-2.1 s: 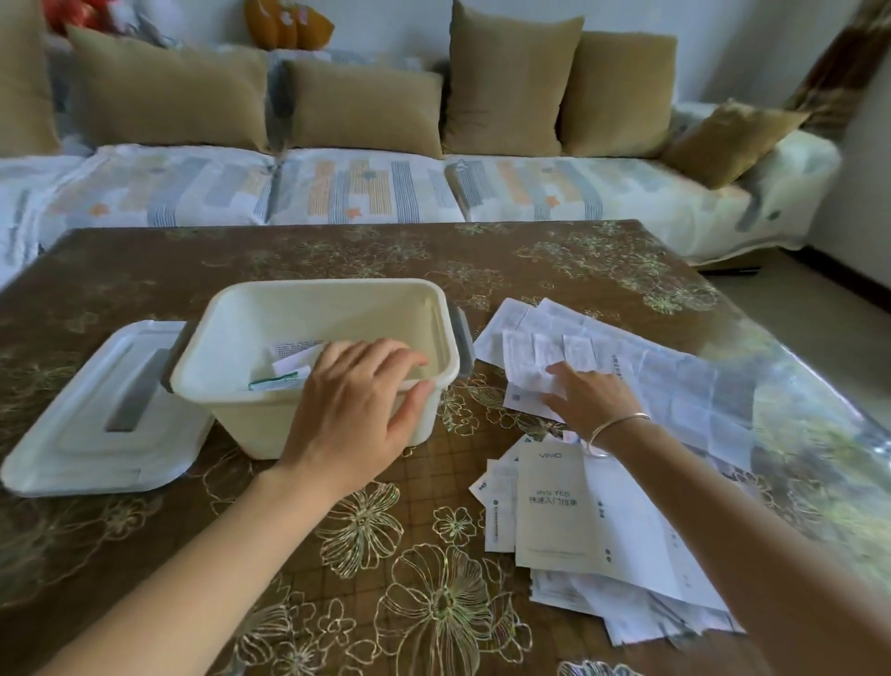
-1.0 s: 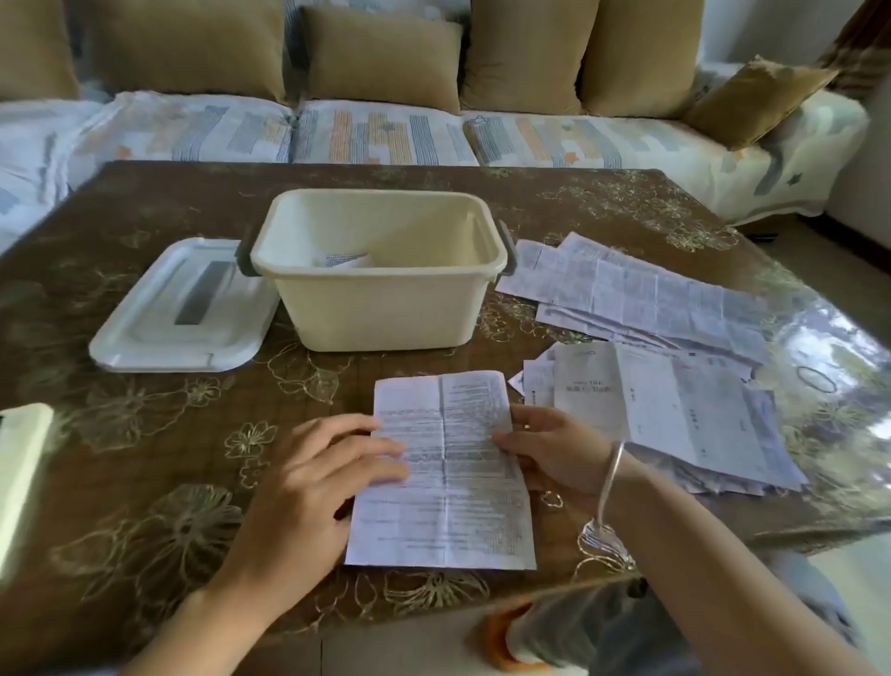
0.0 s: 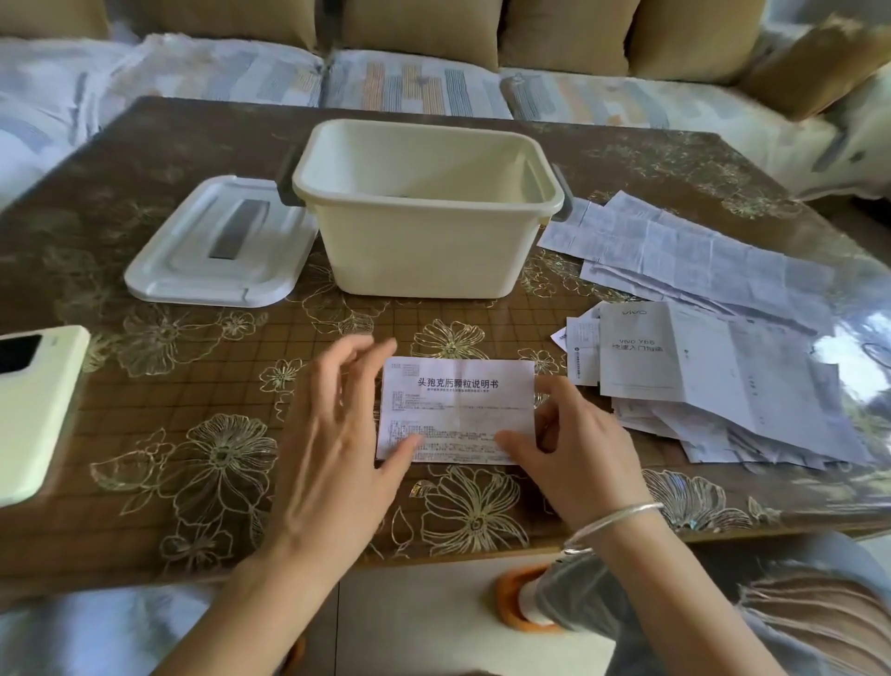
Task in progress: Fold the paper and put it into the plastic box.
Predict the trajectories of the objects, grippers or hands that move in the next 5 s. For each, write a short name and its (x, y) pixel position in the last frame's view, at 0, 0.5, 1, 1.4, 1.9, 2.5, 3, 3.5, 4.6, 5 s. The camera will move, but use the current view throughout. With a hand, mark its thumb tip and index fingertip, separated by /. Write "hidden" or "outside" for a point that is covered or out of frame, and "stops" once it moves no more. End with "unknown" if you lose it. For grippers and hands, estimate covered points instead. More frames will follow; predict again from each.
small printed paper leaflet: (457, 410) (458, 413) (460, 410) (441, 402) (413, 410) (411, 412) (413, 396) (421, 427) (425, 238) (433, 188)
left hand: (416, 444)/(382, 351) (461, 441)/(452, 389) (476, 427)/(467, 356) (466, 448)/(439, 394) (426, 447)/(399, 354) (404, 453)/(414, 410) (417, 457)/(417, 388) (406, 438)/(396, 423) (401, 244)/(409, 230) (375, 137)/(410, 153)
right hand: (494, 428)/(523, 376) (476, 408)/(535, 390) (504, 400)/(519, 421) (479, 443)/(455, 404) (442, 475)/(436, 415) (432, 475)/(427, 424) (442, 424)/(445, 425) (437, 432)/(446, 397) (445, 225)/(442, 225) (447, 166)/(438, 167)

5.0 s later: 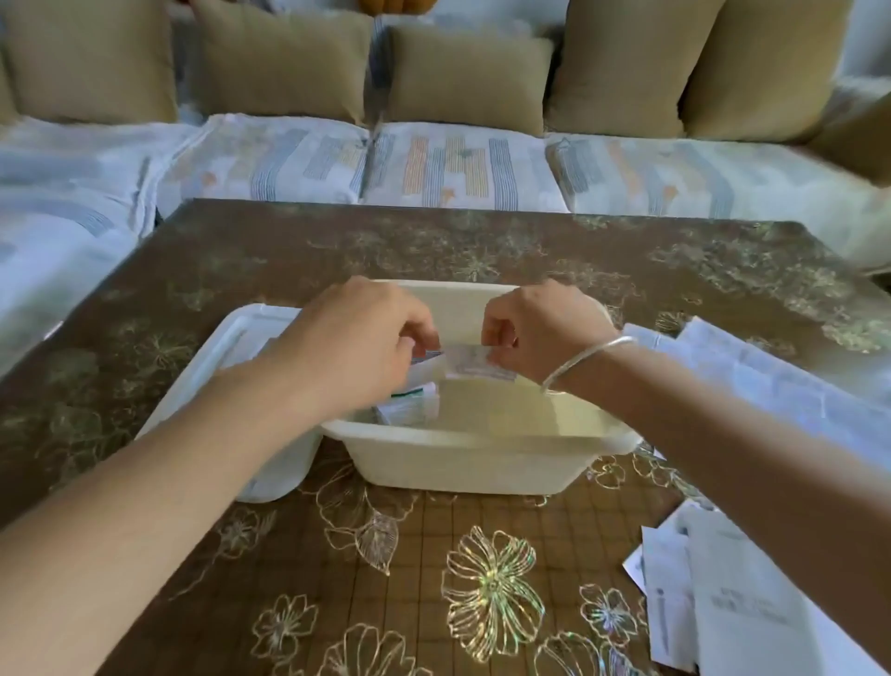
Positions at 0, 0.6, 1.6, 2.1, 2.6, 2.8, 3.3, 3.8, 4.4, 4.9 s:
long paper leaflet with charts: (773, 393) (773, 393) (773, 393) (762, 412) (772, 412) (797, 323) (706, 649) outside outside outside
left hand: (408, 327)/(449, 339) (419, 356)/(423, 366) (490, 347)/(515, 352) (633, 476)/(658, 454) (660, 572)/(705, 552) (693, 603)/(738, 582) outside/(719, 655) outside outside outside
right hand: (494, 338)/(483, 337) (424, 352)/(429, 345) (571, 306)/(572, 316) (717, 461)/(728, 430) (848, 445)/(808, 428) outside outside outside/(642, 655) outside outside

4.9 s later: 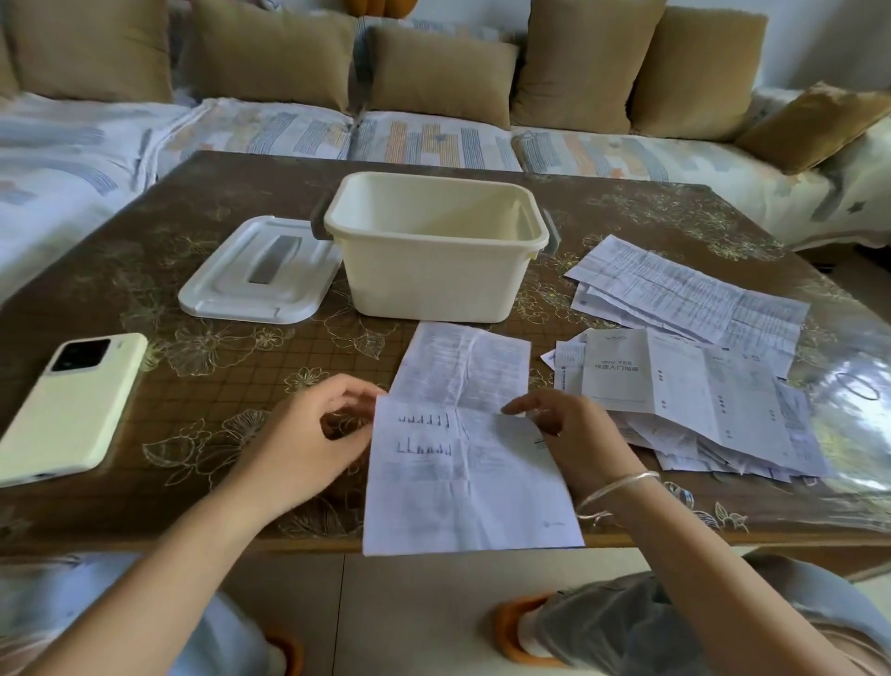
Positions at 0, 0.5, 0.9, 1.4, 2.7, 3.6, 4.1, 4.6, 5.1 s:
long paper leaflet with charts: (464, 435) (448, 378) (446, 382) (438, 368) (435, 383) (444, 392) (451, 398) (443, 396) (427, 381)
left hand: (387, 429)/(390, 398) (404, 395)/(369, 434) (399, 414)/(399, 372) (435, 448)/(427, 394) (380, 399)/(357, 344) (425, 399)/(429, 399) (414, 410)/(427, 395) (439, 418)/(441, 392) (448, 419)/(443, 392)
right hand: (518, 427)/(505, 414) (491, 401)/(519, 425) (483, 413)/(523, 367) (477, 436)/(468, 422) (484, 410)/(510, 358) (474, 392)/(472, 385) (470, 401)/(475, 383) (448, 411)/(488, 389) (490, 358)/(458, 386)

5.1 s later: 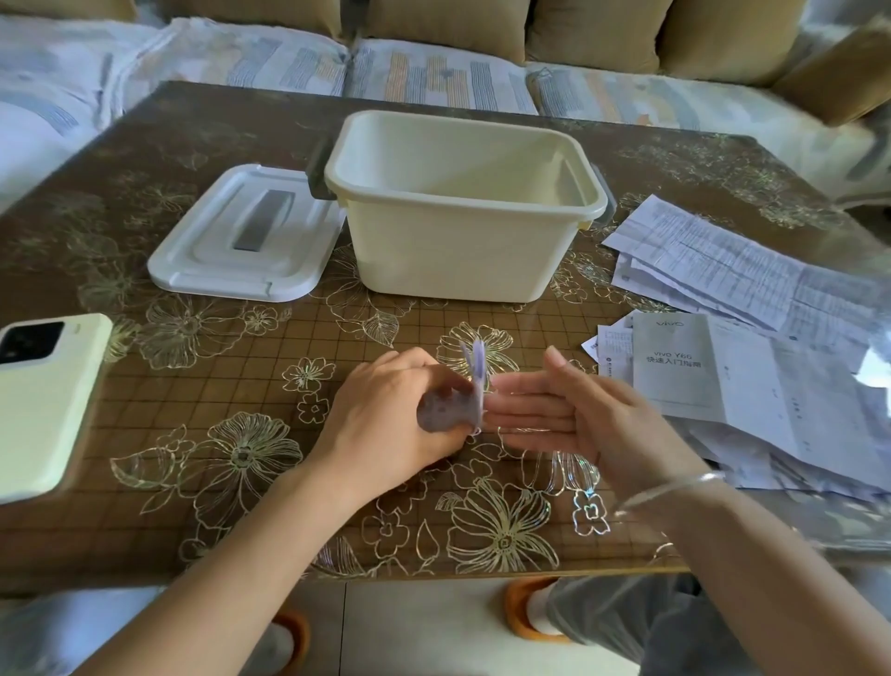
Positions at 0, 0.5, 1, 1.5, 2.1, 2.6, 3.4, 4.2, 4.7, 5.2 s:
long paper leaflet with charts: (466, 399) (431, 392) (432, 402) (432, 406) (427, 414) (429, 421) (434, 422) (451, 282) (464, 145) (445, 151)
left hand: (478, 425)/(470, 390) (447, 423)/(447, 341) (414, 400)/(415, 366) (402, 422)/(398, 349) (383, 424)/(404, 370) (426, 418)/(415, 401) (428, 413)/(428, 394) (431, 297)/(420, 295) (410, 117)/(428, 131) (400, 129)/(416, 148)
right hand: (540, 361)/(492, 387) (488, 459)/(445, 417) (469, 382)/(459, 354) (452, 392)/(456, 384) (430, 398)/(442, 390) (429, 402)/(444, 391) (468, 380)/(479, 377) (449, 324)/(468, 295) (468, 147)/(466, 154) (464, 153)/(455, 162)

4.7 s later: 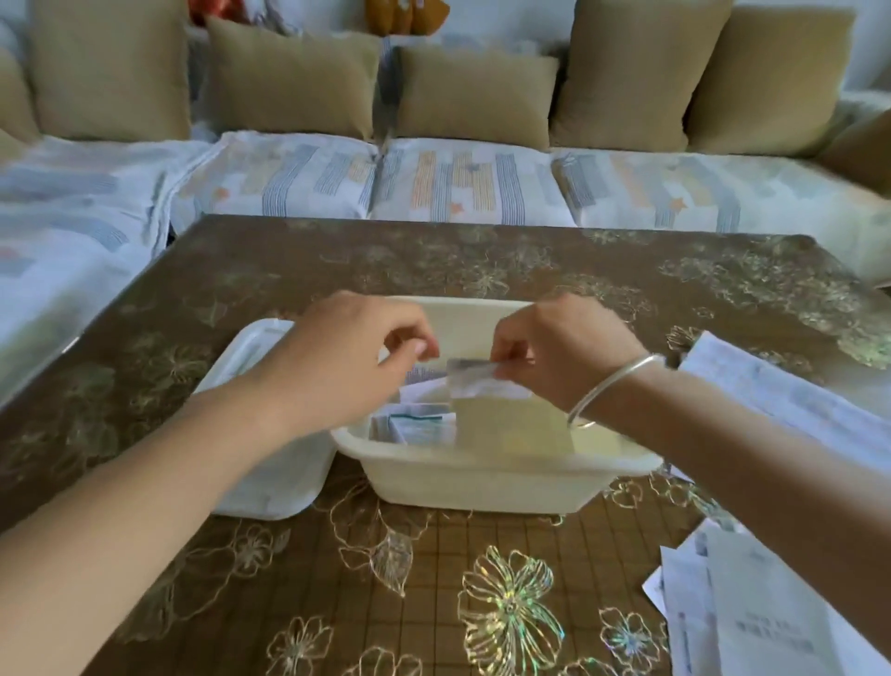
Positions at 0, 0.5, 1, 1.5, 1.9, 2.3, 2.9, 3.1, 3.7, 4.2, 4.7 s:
long paper leaflet with charts: (487, 379) (466, 368) (461, 377) (457, 387) (414, 396) (412, 398) hidden hidden hidden hidden hidden
wide creased paper leaflet: (794, 407) (794, 407) (794, 407) (794, 407) (794, 407) (794, 407) (794, 407) (786, 429) (862, 267) (642, 539) (601, 661)
left hand: (424, 334)/(446, 348) (414, 337)/(433, 355) (441, 373)/(451, 372) (442, 379)/(446, 381) (383, 328)/(407, 341) (393, 337)/(420, 345) (648, 485)/(611, 434) (650, 488)/(624, 436) (707, 518)/(782, 447) outside/(682, 614) outside
right hand: (492, 351)/(490, 354) (488, 344)/(478, 352) (495, 345)/(487, 348) (472, 363)/(469, 359) (436, 387)/(426, 388) (467, 353)/(460, 356) (765, 483)/(790, 444) (778, 472)/(775, 451) outside (877, 652)/(841, 653) outside

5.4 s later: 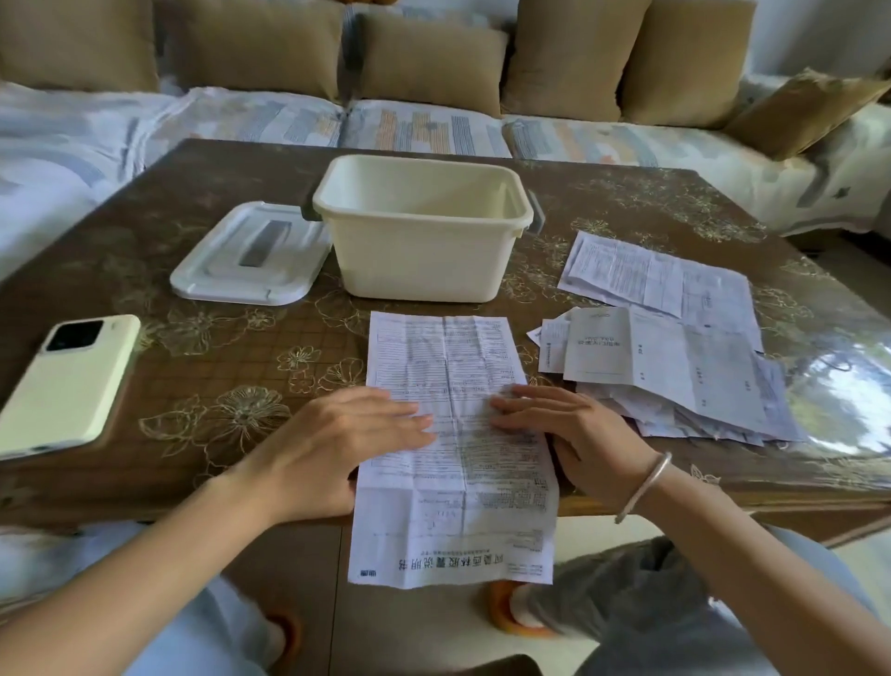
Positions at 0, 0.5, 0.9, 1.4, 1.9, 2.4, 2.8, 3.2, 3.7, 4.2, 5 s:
wide creased paper leaflet: (452, 439) (451, 383) (448, 381) (452, 392) (450, 404) (446, 403) (452, 405) (455, 406) (461, 397) (429, 396) (414, 399)
left hand: (399, 480)/(434, 433) (394, 393)/(385, 345) (405, 389)/(356, 295) (413, 380)/(440, 362) (396, 375)/(401, 375) (395, 388)/(382, 314) (398, 390)/(425, 360) (439, 390)/(443, 345) (442, 396)/(442, 340) (393, 355)/(416, 330) (363, 362)/(402, 329)
right hand: (535, 430)/(492, 419) (528, 412)/(514, 365) (496, 390)/(520, 321) (475, 414)/(473, 378) (490, 348)/(497, 366) (475, 378)/(488, 332) (456, 372)/(470, 340) (455, 354)/(483, 354) (475, 324)/(481, 343) (456, 391)/(430, 373) (423, 420)/(410, 378)

